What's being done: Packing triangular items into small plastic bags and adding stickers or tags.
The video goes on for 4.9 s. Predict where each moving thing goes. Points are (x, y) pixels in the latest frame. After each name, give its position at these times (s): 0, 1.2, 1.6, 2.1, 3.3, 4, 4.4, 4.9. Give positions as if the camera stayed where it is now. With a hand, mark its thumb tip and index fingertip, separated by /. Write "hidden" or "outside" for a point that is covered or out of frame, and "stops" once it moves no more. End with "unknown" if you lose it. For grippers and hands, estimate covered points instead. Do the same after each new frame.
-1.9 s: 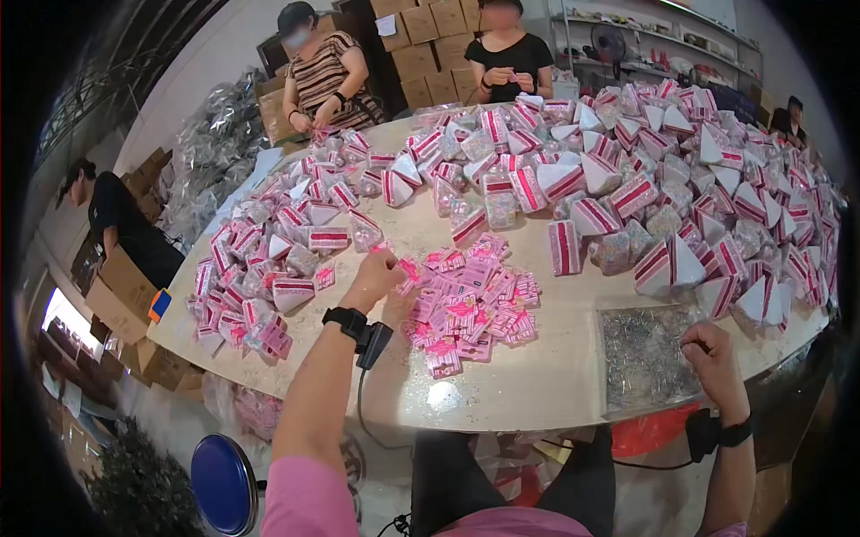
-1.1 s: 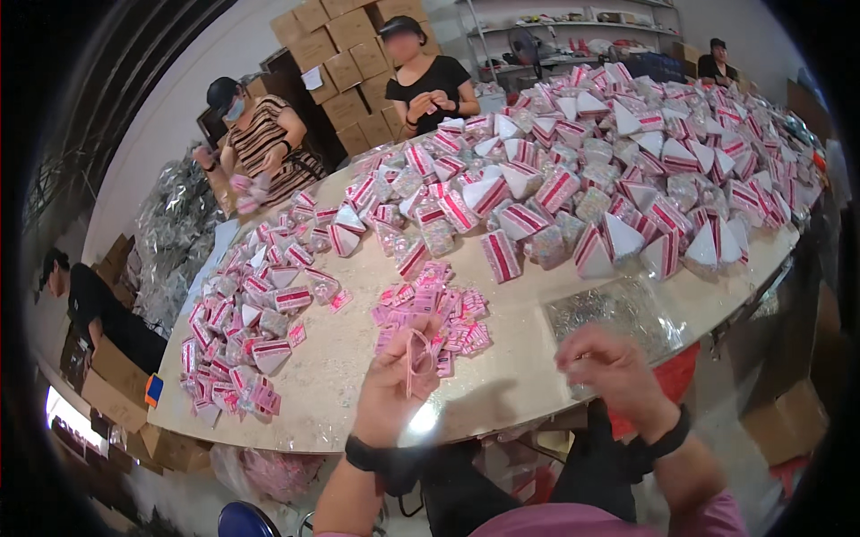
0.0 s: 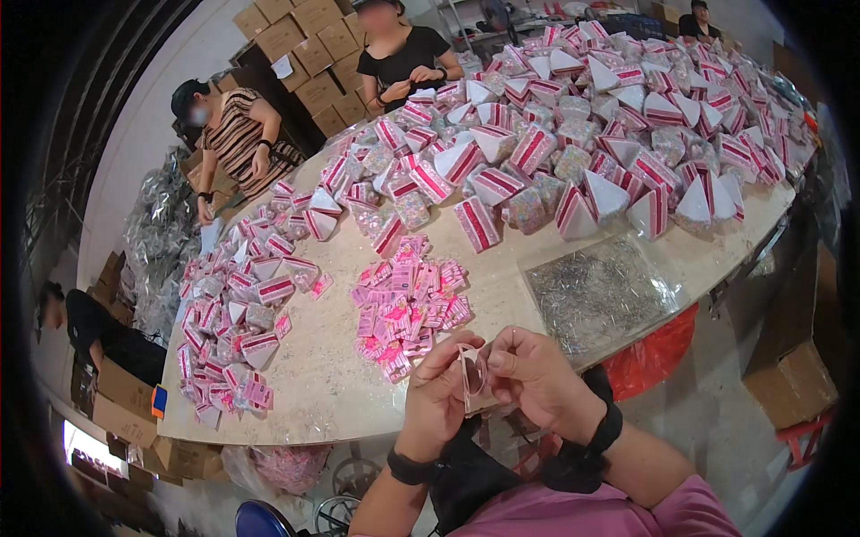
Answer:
pink paper tag: (472, 376) (493, 433) (502, 450) hidden hidden hidden hidden hidden
bagged triangular cake toy: (476, 224) (476, 224) (476, 224) (476, 224) (450, 241) (448, 352) (433, 373) (423, 376)
left hand: (461, 362)/(466, 332) (457, 408)/(458, 380) (463, 445)/(465, 409) (451, 431)/(443, 434) (457, 214)/(442, 212) (414, 377)/(425, 348) (427, 395)/(407, 356) (425, 398)/(397, 359)
right hand: (490, 354)/(493, 356) (467, 399)/(467, 407) (463, 418)/(464, 427) (461, 441)/(465, 430) (496, 438)/(501, 432) (497, 446)/(490, 431) (474, 414)/(465, 395) (463, 409)/(452, 395)

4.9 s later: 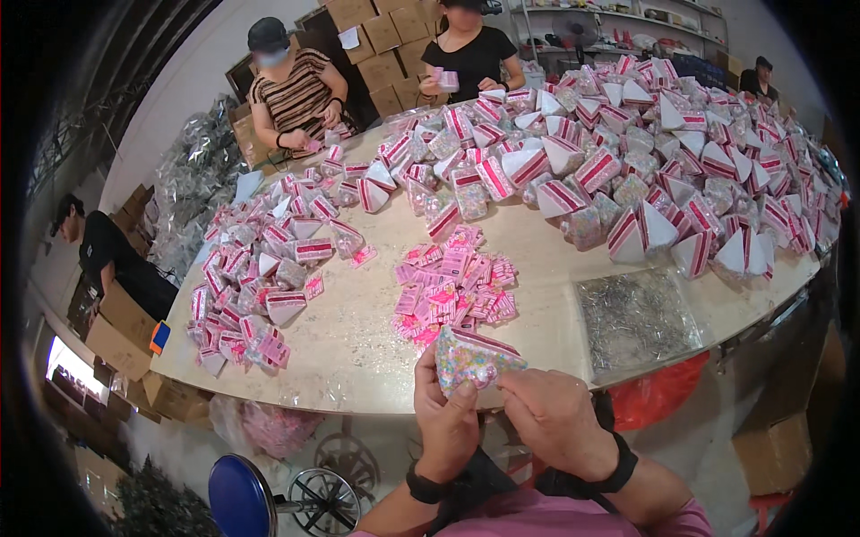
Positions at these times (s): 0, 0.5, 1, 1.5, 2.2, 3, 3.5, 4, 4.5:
pink paper tag: hidden hidden hidden hidden hidden hidden hidden (363, 334) (310, 324)
bagged triangular cake toy: (473, 361) (474, 359) (473, 360) (481, 363) (469, 366) (467, 369) (464, 372) (303, 311) (290, 341)
right hand: (508, 399)/(500, 384) (514, 398)/(506, 382) (514, 399)/(508, 385) (502, 402)/(500, 391) (510, 401)/(514, 395) (511, 399)/(509, 386) (507, 389)/(514, 376) (534, 381)/(532, 377) (644, 339)/(644, 324)

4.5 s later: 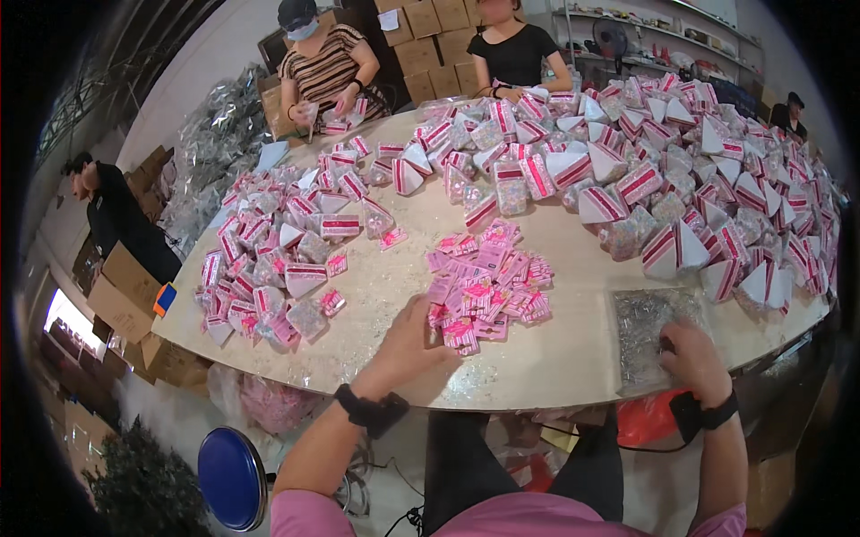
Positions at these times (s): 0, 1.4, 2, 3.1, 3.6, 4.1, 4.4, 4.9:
pink paper tag: hidden (455, 224) (495, 315) (543, 356) hidden hidden hidden (636, 471)
left hand: (444, 346)/(427, 296) (448, 227)/(445, 233) (484, 306)/(498, 309) (543, 380)/(549, 365) (569, 389)/(584, 386) (708, 444)/(717, 424) (692, 441)/(692, 432) (613, 433)/(615, 431)
right hand: (667, 356)/(669, 341) (689, 327)/(688, 330) (613, 382)/(602, 381) (584, 378)/(585, 373) (610, 378)/(608, 375) (728, 427)/(725, 427) (696, 435)/(694, 437) (630, 427)/(628, 430)

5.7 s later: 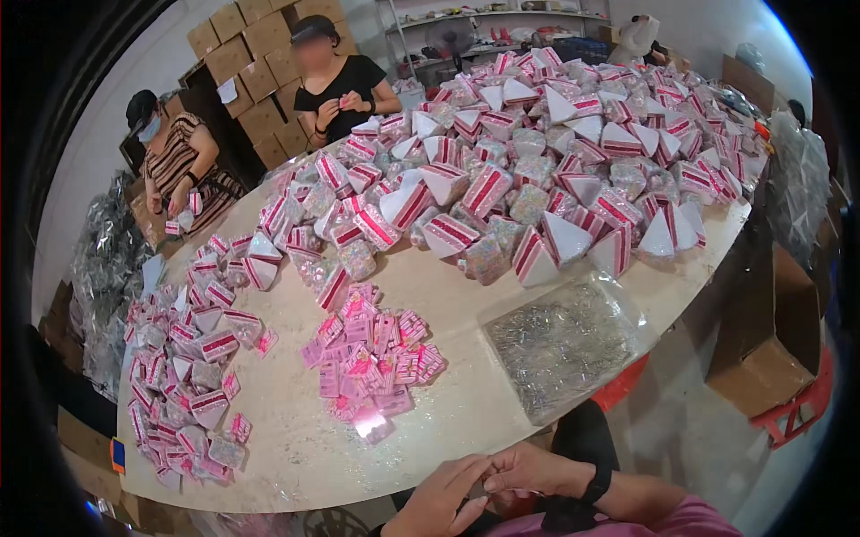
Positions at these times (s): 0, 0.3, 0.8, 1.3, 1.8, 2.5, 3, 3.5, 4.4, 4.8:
pink paper tag: hidden hidden (507, 475) (563, 485) hidden hidden hidden (497, 488) hidden hidden
bagged triangular cake toy: (533, 258) (533, 258) (533, 258) (533, 258) (533, 258) (454, 226) (371, 440) (429, 456) (393, 446) (393, 445)
left hand: (489, 500)/(487, 464) (452, 498)/(452, 492) (428, 498)/(428, 502) (467, 508)/(469, 512) (505, 324)/(496, 287) (454, 247)/(426, 209) (354, 469)/(377, 444) (390, 465)/(393, 439) (416, 471)/(377, 436) (419, 472)/(376, 436)
right hand: (483, 484)/(488, 490) (459, 490)/(467, 496) (438, 513)/(436, 501) (497, 522)/(490, 514) (555, 456)/(553, 442) (569, 441)/(561, 432) (492, 465)/(484, 465) (468, 433)/(456, 438) (447, 474)/(439, 465) (442, 478)/(431, 467)

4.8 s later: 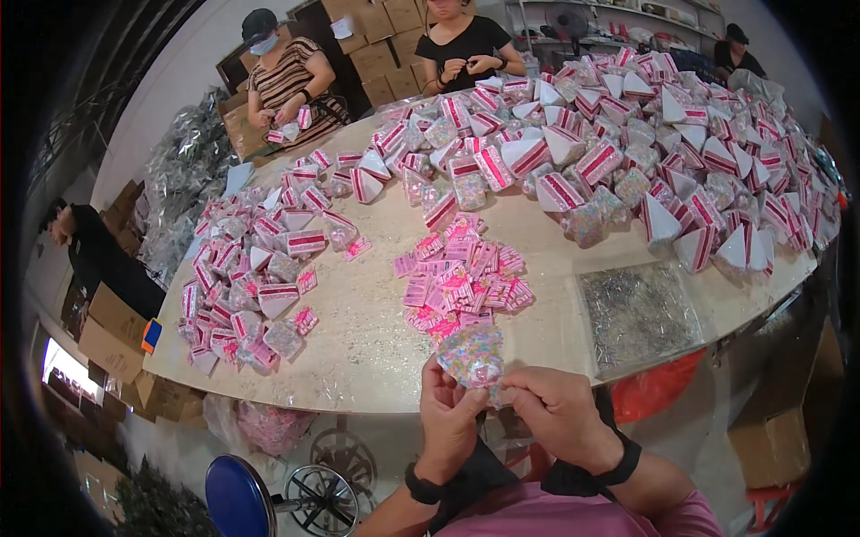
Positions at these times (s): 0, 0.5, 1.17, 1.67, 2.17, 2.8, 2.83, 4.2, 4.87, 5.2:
bagged triangular cake toy: (472, 356) (475, 355) (474, 358) (471, 360) (471, 359) (473, 357) (473, 357) (476, 359) (488, 362) (485, 360)
left hand: (486, 389)/(453, 347) (494, 390)/(453, 346) (495, 393)/(451, 346) (496, 393)/(439, 355) (495, 391)/(440, 354) (494, 391)/(442, 353) (494, 391)/(442, 353) (494, 390)/(451, 354) (493, 388)/(472, 359) (498, 389)/(461, 354)
right hand: (513, 394)/(505, 382) (520, 393)/(510, 383) (519, 395)/(510, 385) (521, 393)/(514, 380) (524, 390)/(514, 375) (523, 390)/(532, 389) (523, 390)/(532, 389) (522, 391)/(523, 380) (522, 394)/(527, 388) (523, 390)/(530, 384)

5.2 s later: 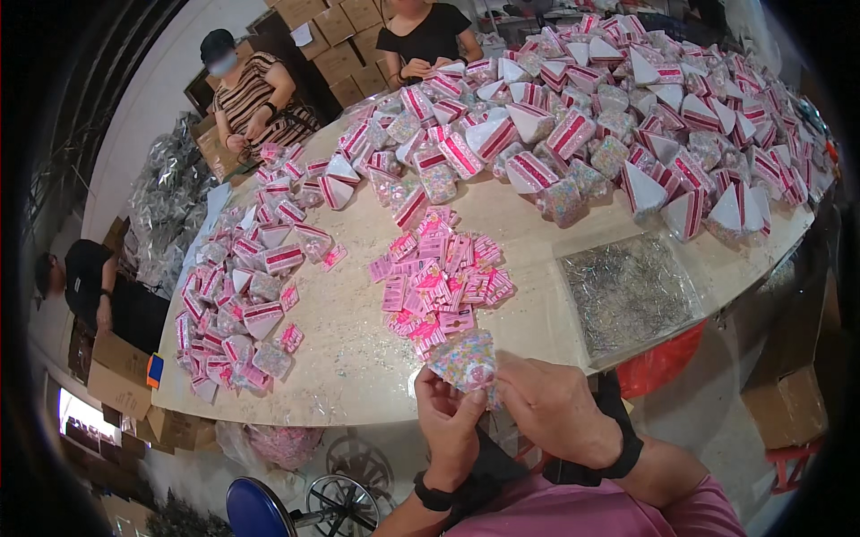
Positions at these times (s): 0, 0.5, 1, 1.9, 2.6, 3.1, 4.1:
left hand: (483, 391)/(443, 357) (488, 389)/(436, 356) (490, 386)/(439, 358) (493, 386)/(439, 358) (496, 381)/(435, 359) (483, 382)/(428, 359) (479, 390)/(425, 364)
right hand: (507, 391)/(513, 384) (508, 385)/(515, 376) (509, 382)/(509, 367) (507, 379)/(501, 359) (507, 378)/(511, 367) (503, 366)/(503, 363) (496, 374)/(499, 369)

